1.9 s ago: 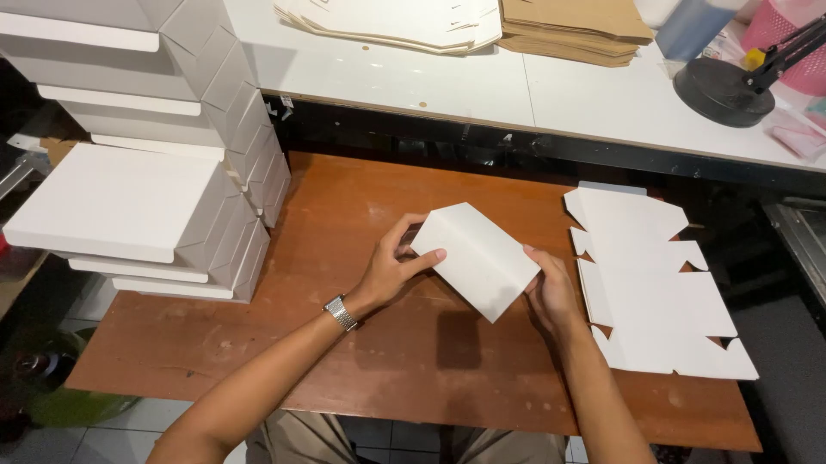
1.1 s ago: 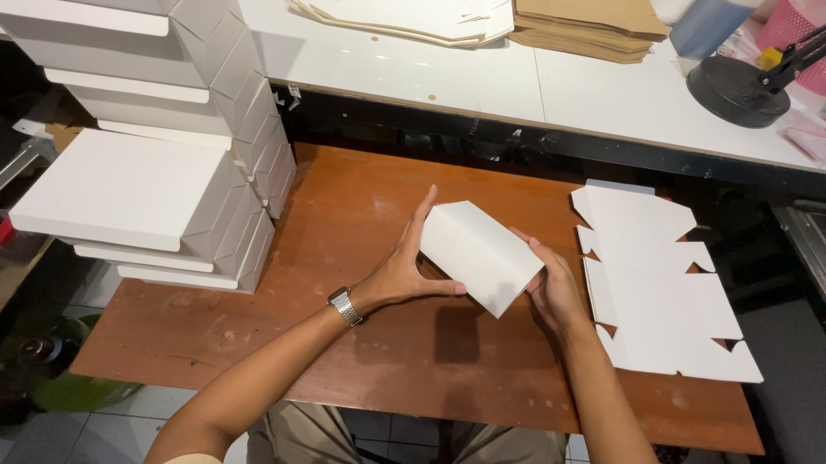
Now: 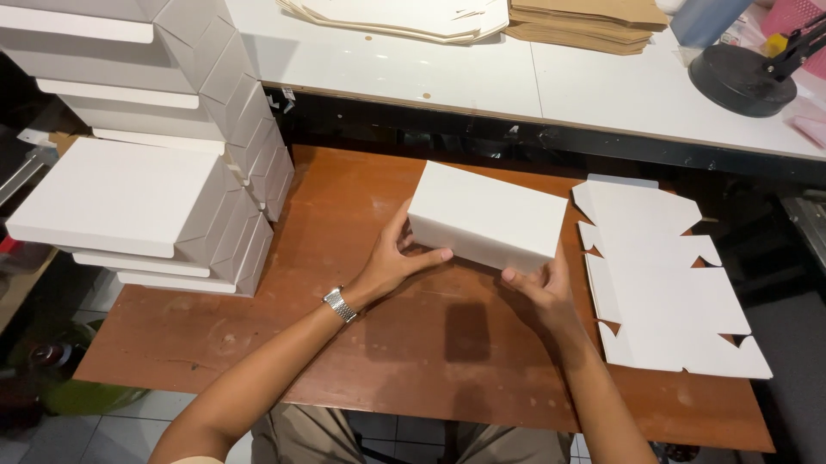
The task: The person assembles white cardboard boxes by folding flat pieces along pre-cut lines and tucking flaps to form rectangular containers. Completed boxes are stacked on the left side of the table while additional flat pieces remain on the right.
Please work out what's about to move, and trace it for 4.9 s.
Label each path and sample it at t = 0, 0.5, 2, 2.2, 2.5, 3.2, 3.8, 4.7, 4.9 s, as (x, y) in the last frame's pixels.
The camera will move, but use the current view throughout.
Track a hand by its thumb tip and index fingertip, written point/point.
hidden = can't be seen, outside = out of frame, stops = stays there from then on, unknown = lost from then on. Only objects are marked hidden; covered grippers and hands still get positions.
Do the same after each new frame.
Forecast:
assembled white cardboard box: (488, 217) (474, 237) (477, 243) (482, 225) (480, 216) (468, 239) (477, 236) (471, 230) (480, 247)
left hand: (456, 263)/(431, 193) (447, 265)/(443, 220) (421, 251)/(429, 202) (432, 247)/(426, 195) (436, 243)/(407, 199) (436, 251)/(427, 194) (447, 261)/(426, 191) (448, 258)/(409, 181) (453, 275)/(437, 205)
right hand: (502, 274)/(531, 222) (483, 269)/(535, 210) (487, 278)/(489, 262) (494, 264)/(514, 233) (494, 262)/(526, 225) (484, 272)/(524, 225) (497, 274)/(538, 214) (482, 272)/(530, 226) (495, 267)/(519, 221)

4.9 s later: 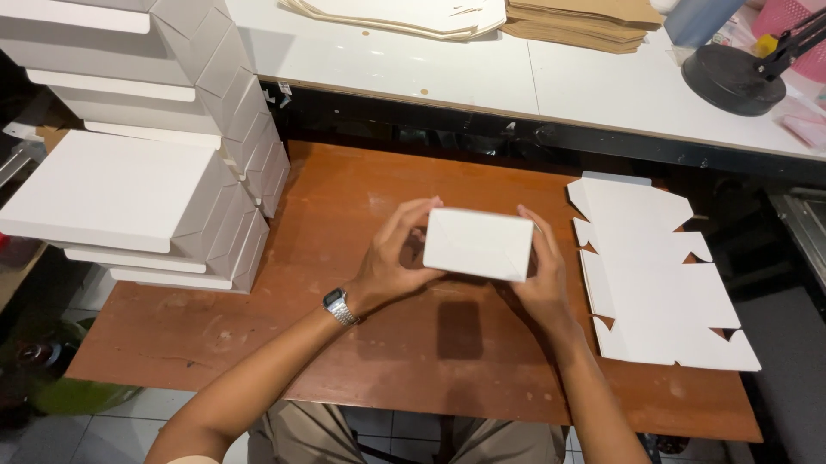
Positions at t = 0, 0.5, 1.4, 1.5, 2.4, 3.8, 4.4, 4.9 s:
assembled white cardboard box: (479, 244) (460, 237) (455, 234) (452, 231) (462, 235) (493, 258) (448, 243) (472, 224)
left hand: (451, 271)/(436, 201) (428, 224)/(413, 173) (442, 243)/(407, 172) (444, 244)/(402, 174) (450, 270)/(467, 236) (470, 317)/(473, 241) (411, 197)/(424, 207) (458, 287)/(452, 223)
right hand: (493, 263)/(517, 217) (463, 279)/(478, 249) (481, 259)/(497, 216) (487, 257)/(506, 213) (520, 284)/(512, 211) (514, 266)/(558, 210) (510, 311)/(519, 223) (468, 300)/(498, 219)

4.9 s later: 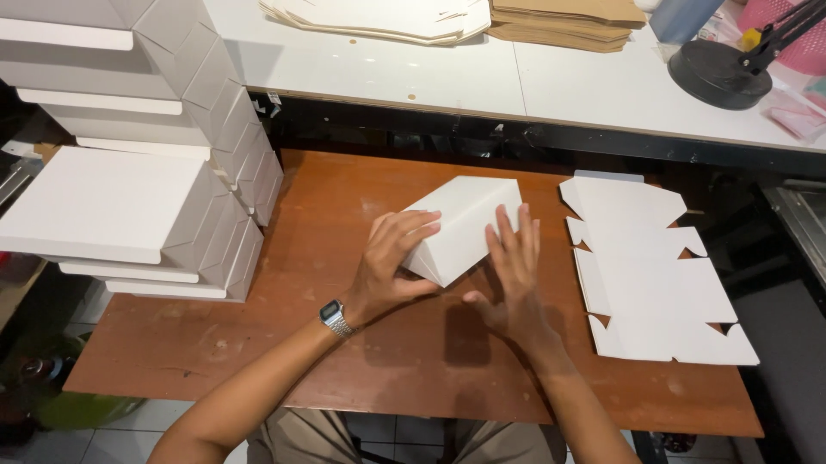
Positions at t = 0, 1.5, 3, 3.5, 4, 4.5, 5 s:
assembled white cardboard box: (461, 227) (456, 242) (49, 166) (90, 171) (96, 171) (89, 171) (117, 170)
left hand: (450, 290)/(441, 226) (403, 208)/(435, 260) outside outside outside outside outside
right hand: (459, 302)/(487, 221) (493, 261)/(505, 230) (482, 308)/(469, 253) (476, 300)/(463, 256) (491, 292)/(466, 259) (485, 290)/(462, 258) (487, 283)/(460, 265)

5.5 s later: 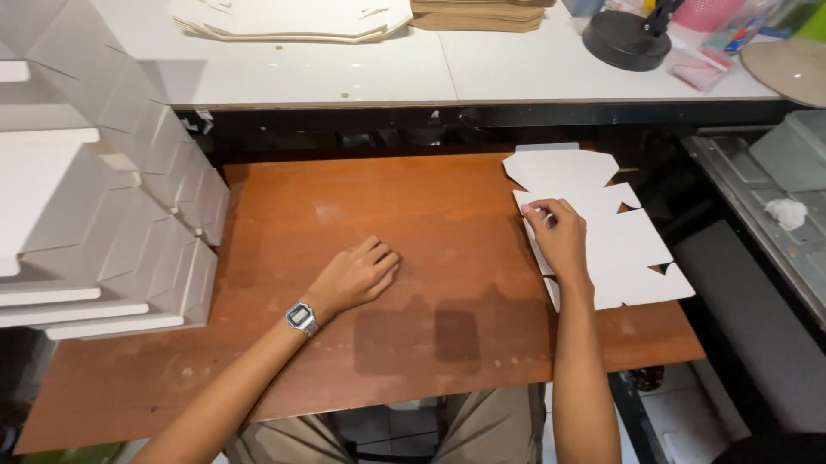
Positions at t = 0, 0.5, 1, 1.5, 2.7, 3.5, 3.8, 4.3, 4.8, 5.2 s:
left hand: (395, 270)/(388, 264) (377, 251)/(378, 253) stops
right hand: (523, 208)/(530, 210) (533, 234)/(543, 228) (556, 230)/(561, 231) (557, 229)/(558, 233) (538, 240)/(545, 233) (534, 231)/(543, 217) (517, 216)/(529, 201) (522, 214)/(533, 203) (551, 199)/(547, 200) (557, 192)/(555, 198)

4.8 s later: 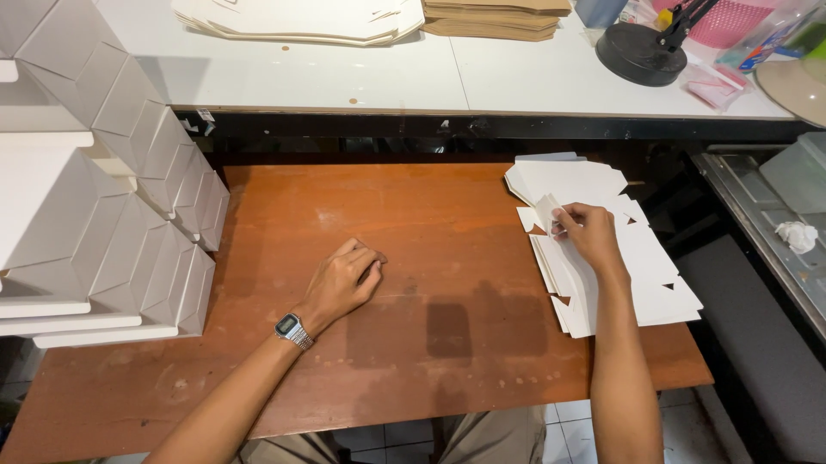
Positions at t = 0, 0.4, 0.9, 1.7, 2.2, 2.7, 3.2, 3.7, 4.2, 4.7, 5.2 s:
flat white die-cut box blank: (601, 246) (602, 244) (545, 261) (448, 342) (453, 364) (383, 318) (378, 358) (390, 324) (392, 324) (388, 300) (397, 302)
pile of flat white box blanks: (601, 249) (601, 249) (601, 249) (601, 249) (601, 249) (534, 234) (533, 232) (563, 231) stops
left hand: (378, 265)/(378, 271) (378, 265)/(378, 271) (368, 246)/(380, 241) (385, 288)/(393, 269) (385, 306)/(399, 283) (316, 245)/(326, 225) (322, 273)/(337, 261) (309, 271)/(315, 261) (338, 256)/(357, 278) (324, 240)/(310, 237) (358, 258)/(362, 255)
right hand: (558, 215)/(554, 215) (565, 207)/(562, 213) (525, 227)/(521, 228) (455, 379)/(451, 361) (571, 394)/(593, 393) (515, 274)/(507, 261) (532, 318)/(520, 295) (586, 309)/(582, 321) (505, 295)/(517, 260) (449, 226)/(475, 186) (426, 243)/(425, 244)

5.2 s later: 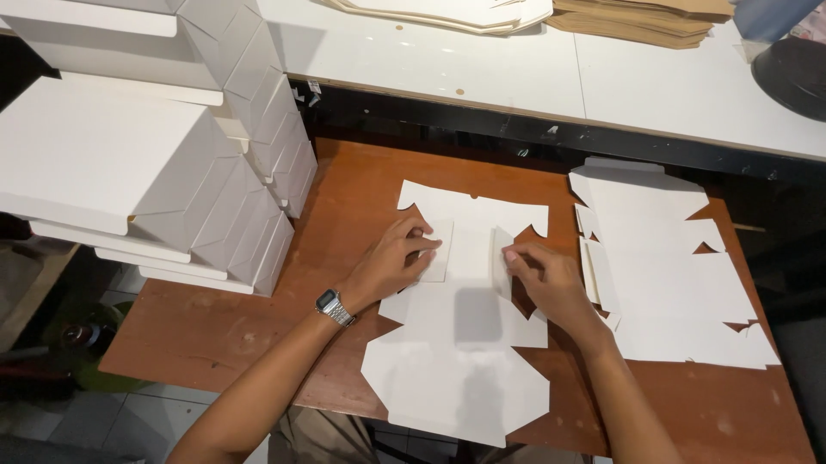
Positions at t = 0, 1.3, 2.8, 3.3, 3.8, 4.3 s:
flat white die-cut box blank: (462, 309) (463, 339) (447, 296) (438, 290) stops
left hand: (431, 255)/(434, 252) (424, 235)/(431, 210) (477, 211)/(505, 188) (510, 298)/(514, 295) (515, 308)/(519, 298) (513, 305)/(517, 299)
right hand: (506, 255)/(502, 255) (534, 241)/(529, 226) (547, 270)/(549, 265) (548, 284)/(551, 275) (543, 291)/(542, 286) (548, 291)/(545, 287)

